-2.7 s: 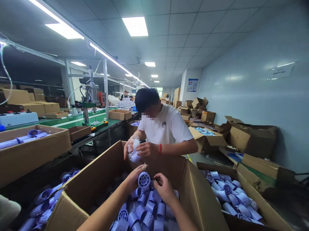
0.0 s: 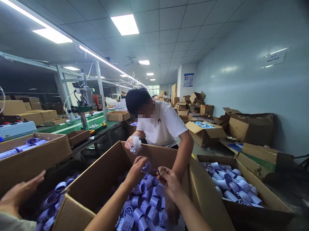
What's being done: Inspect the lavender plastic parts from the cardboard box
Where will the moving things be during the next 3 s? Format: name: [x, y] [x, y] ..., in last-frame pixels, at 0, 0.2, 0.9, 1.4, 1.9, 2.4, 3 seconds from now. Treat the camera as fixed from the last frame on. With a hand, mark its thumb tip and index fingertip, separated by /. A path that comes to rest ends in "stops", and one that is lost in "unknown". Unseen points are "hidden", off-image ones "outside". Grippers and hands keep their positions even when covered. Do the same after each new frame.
lavender plastic cylindrical part: [146, 167] [146, 167] [148, 169] [148, 168] [152, 171] [153, 172] [154, 177]
small round metal mesh disc: [161, 171] [161, 171] [161, 171] [161, 171] [158, 174] stops
left hand: [144, 169]/[149, 160] [145, 169]/[149, 161] [145, 170]/[151, 162] [146, 170]/[151, 162] [150, 174]/[154, 165] [151, 175]/[156, 167] [155, 176]/[158, 170]
right hand: [160, 170]/[159, 171] [159, 169]/[158, 171] [158, 169]/[158, 170] [160, 169]/[158, 171] [154, 173]/[156, 171] [155, 175]/[155, 171] [155, 176]/[153, 176]

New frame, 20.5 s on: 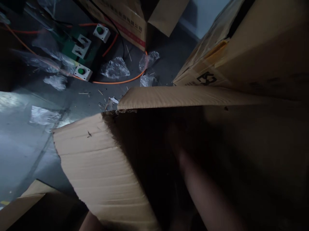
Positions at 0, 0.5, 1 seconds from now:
dark sheet of small shiny pieces: hidden [263, 209] [211, 216]
left hand: [190, 199]/[187, 193] [206, 212]/[193, 186] outside/[202, 195]

